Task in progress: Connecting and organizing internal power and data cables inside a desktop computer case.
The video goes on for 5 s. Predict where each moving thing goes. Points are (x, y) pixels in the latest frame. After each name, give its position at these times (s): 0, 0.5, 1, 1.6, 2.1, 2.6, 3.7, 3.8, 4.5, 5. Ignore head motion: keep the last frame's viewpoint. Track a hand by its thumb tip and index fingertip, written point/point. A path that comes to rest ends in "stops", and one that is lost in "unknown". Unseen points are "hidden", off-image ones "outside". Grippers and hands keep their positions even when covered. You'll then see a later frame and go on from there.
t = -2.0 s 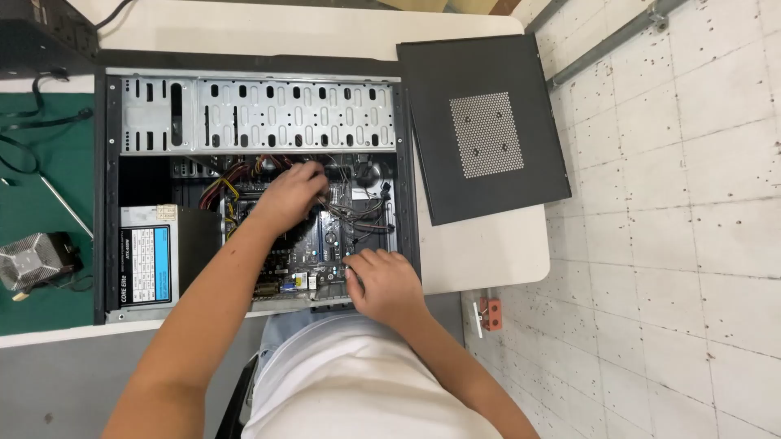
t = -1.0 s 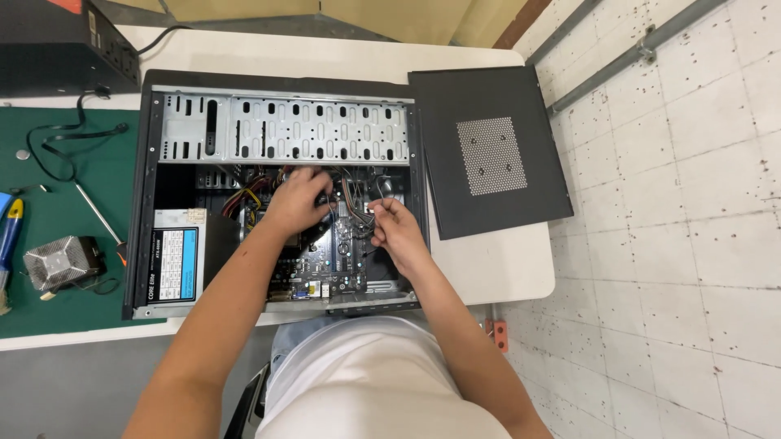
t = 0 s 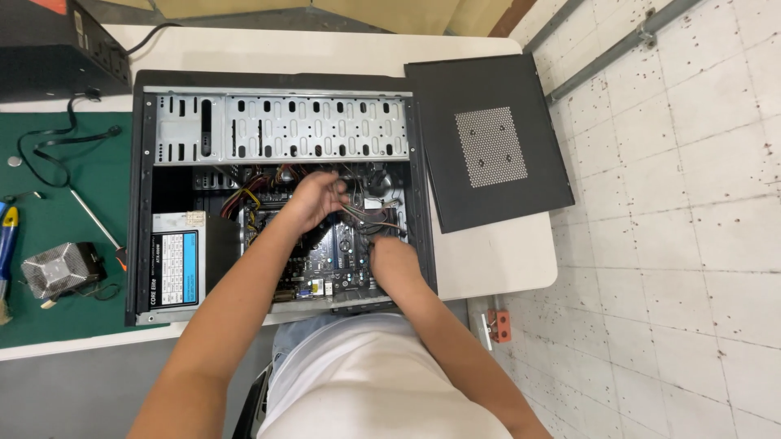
bundle of thin multicolored cables with connectors: (355, 215) (330, 213) (346, 229) (342, 233) (346, 233) (349, 234) (344, 231) (344, 230) (319, 223) (320, 225)
left hand: (338, 173)/(339, 177) (326, 168)/(321, 175) (339, 187)/(322, 172) (344, 242)/(351, 227) (363, 240)/(364, 220) (359, 251)/(364, 239) (355, 236)/(358, 224) (356, 237)/(359, 224) (357, 274)/(357, 264) (359, 279)/(359, 268)
right hand: (373, 247)/(376, 251) (375, 219)/(358, 211) (365, 231)/(354, 221) (371, 227)/(355, 221) (370, 234)/(357, 212) (399, 206)/(374, 199) (423, 207)/(374, 188) (421, 207)/(374, 188) (422, 237)/(415, 222) (421, 237)/(414, 223)

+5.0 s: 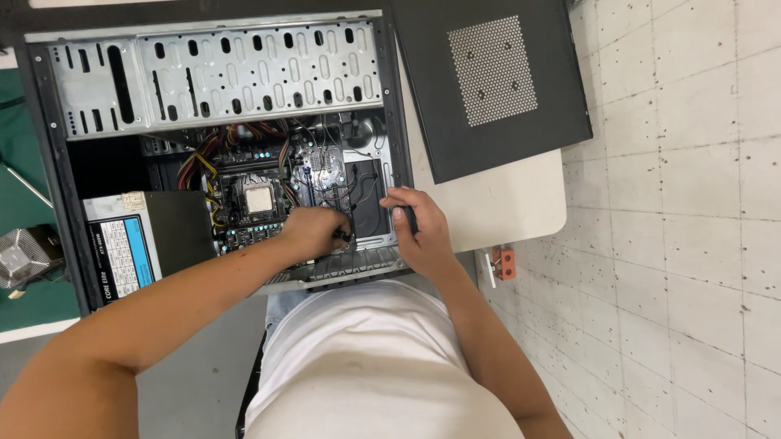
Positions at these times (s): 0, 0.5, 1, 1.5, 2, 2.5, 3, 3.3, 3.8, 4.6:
left hand: (341, 246)/(341, 233) (347, 245)/(345, 231) (348, 246)/(344, 233) (348, 245)/(344, 231) (346, 245)/(343, 233) (347, 251)/(345, 233) (348, 244)/(347, 232) (348, 243)/(344, 233) (350, 246)/(348, 221) (345, 224)/(346, 213)

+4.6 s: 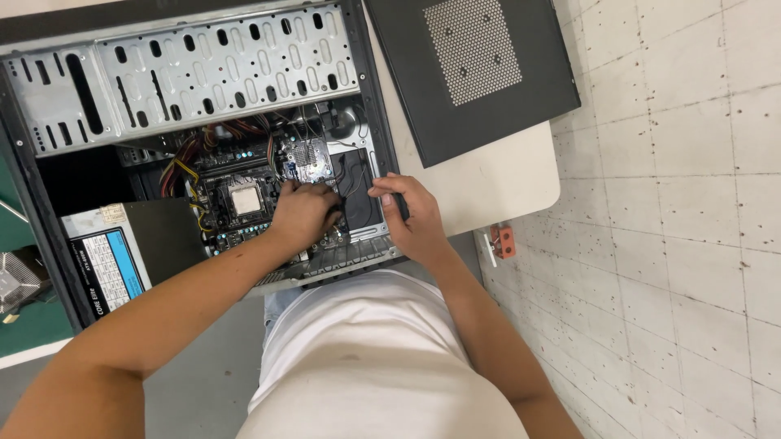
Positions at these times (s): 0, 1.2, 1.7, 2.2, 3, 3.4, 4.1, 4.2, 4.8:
left hand: (335, 218)/(335, 205) (337, 207)/(331, 193) (339, 193)/(341, 193) (337, 214)/(331, 192) (335, 209)/(333, 202) (333, 210)/(333, 193) (337, 203)/(344, 197) stops

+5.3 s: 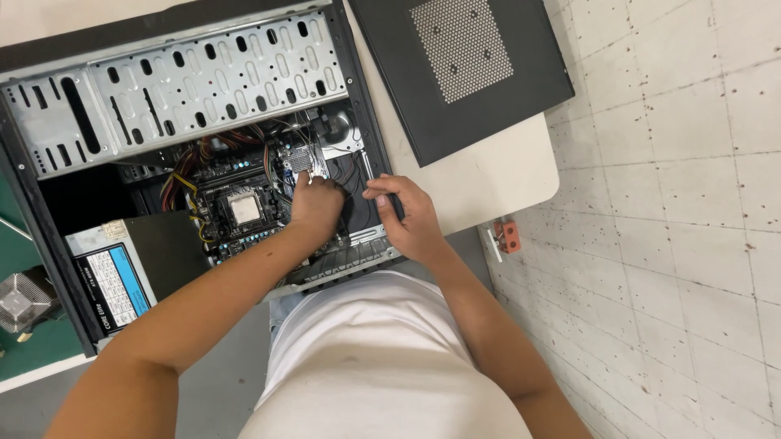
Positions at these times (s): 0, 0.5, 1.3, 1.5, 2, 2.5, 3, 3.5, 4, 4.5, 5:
open black desktop computer case: (203, 160) (203, 160) (214, 154) (223, 159) (242, 149) (254, 139) (239, 135) (221, 136) (222, 131) (236, 135) (240, 139)
bundle of thin multicolored cables with connectors: (277, 183) (275, 170) (314, 198) (314, 198) (314, 198) (314, 198) (314, 198) (314, 198) (314, 198) (314, 198) (241, 188)
left hand: (329, 199)/(333, 199) (323, 221)/(318, 195) (122, 259)/(33, 251) (116, 259)/(28, 246) (99, 230)/(18, 202) (74, 172)/(7, 123) outside (116, 264)/(51, 223) (76, 262)/(16, 195) (159, 235)/(167, 217) (239, 248)/(244, 242)
right hand: (379, 195)/(368, 186) (381, 196)/(369, 187) (368, 194)/(386, 156) (371, 212)/(385, 176) (371, 239)/(393, 209) (331, 257)/(365, 236) (282, 291)/(323, 270) (321, 258)/(366, 235) (335, 245)/(355, 200) (300, 295)/(350, 256) (305, 293)/(356, 254)

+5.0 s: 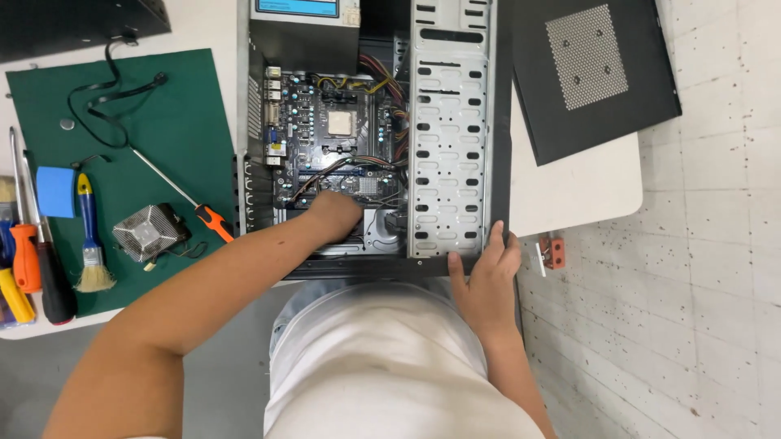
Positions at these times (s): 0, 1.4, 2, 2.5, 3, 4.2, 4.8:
left hand: (358, 213)/(364, 208) (350, 191)/(351, 194) (352, 195)/(350, 195) (353, 201)/(351, 195) (353, 205)/(353, 197) (349, 192)/(353, 196) (359, 196)/(363, 202)

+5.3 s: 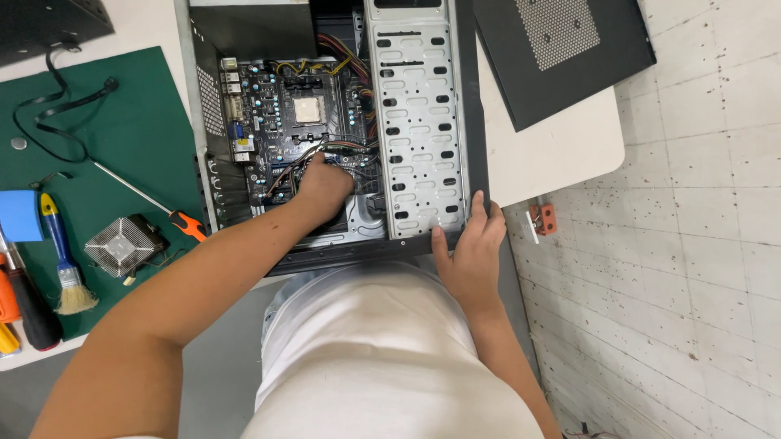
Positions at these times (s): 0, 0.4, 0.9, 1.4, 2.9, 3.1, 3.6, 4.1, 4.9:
left hand: (331, 187)/(337, 193) (329, 181)/(331, 187) (325, 183)/(329, 186) (335, 192)/(331, 183) (334, 188)/(340, 190) (331, 188)/(337, 189) (326, 177)/(332, 175) (321, 178)/(324, 183) (328, 185)/(325, 184)

